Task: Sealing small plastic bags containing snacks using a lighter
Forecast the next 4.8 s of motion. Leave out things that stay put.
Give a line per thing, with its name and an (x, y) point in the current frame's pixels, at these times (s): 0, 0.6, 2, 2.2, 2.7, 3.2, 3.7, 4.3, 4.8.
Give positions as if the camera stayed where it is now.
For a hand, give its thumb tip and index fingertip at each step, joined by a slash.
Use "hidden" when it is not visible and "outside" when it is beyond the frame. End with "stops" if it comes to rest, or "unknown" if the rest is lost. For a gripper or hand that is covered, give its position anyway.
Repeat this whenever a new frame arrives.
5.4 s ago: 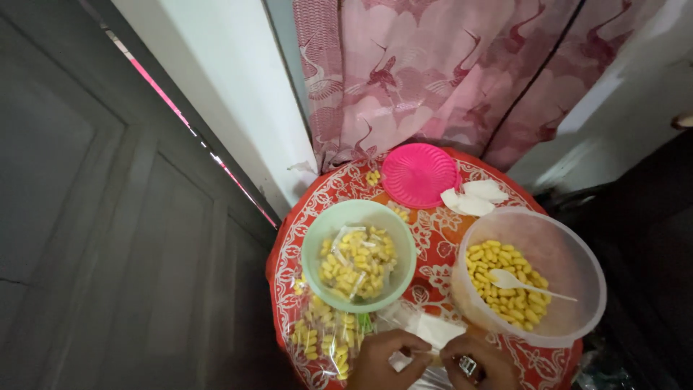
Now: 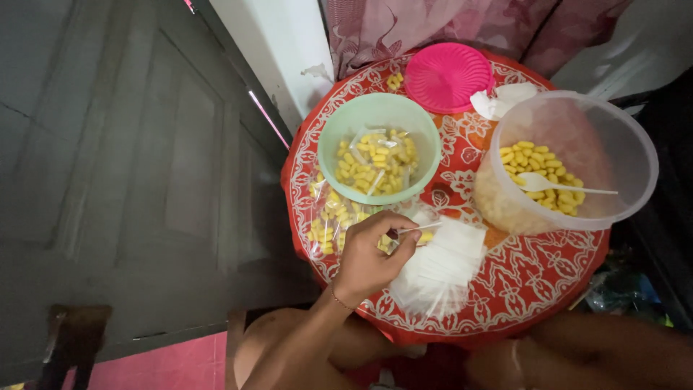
dark lighter with metal top: hidden (504, 246) (491, 259) (491, 259) (490, 259) (484, 255) (484, 251) (487, 263) (491, 259)
small clear bag of yellow snacks: (422, 235) (432, 245) (447, 266) (447, 266) (448, 267) (448, 262) (448, 259) (450, 266) (452, 265)
left hand: (417, 234)/(417, 228) (426, 239)/(426, 239) (447, 253)/(446, 253) (447, 255)/(448, 252) (448, 257)/(450, 253) (447, 250)/(448, 248) (449, 248)/(448, 251) (450, 258)/(450, 258) (449, 257)/(450, 255)

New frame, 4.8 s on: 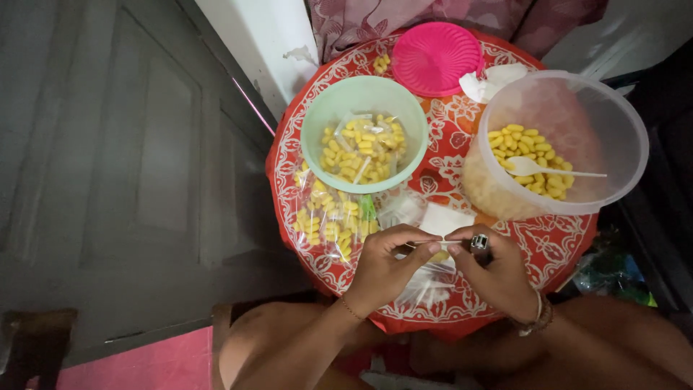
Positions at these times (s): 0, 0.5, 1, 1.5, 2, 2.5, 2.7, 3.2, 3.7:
dark lighter with metal top: (480, 247) (485, 242) (478, 248) (483, 243) (486, 242) (486, 234) (485, 235) (473, 244) (480, 248)
small clear bag of yellow snacks: (440, 253) (436, 249) (437, 255) (439, 254) (441, 253) (438, 252) (439, 251) (436, 256) (423, 254)
left hand: (437, 245)/(438, 243) (439, 249)/(437, 235) (432, 250)/(439, 246) (433, 248)/(434, 242) (433, 248)/(432, 237) (423, 240)/(424, 236) (425, 241)/(426, 234) (430, 250)/(434, 246) (433, 254)/(436, 245)

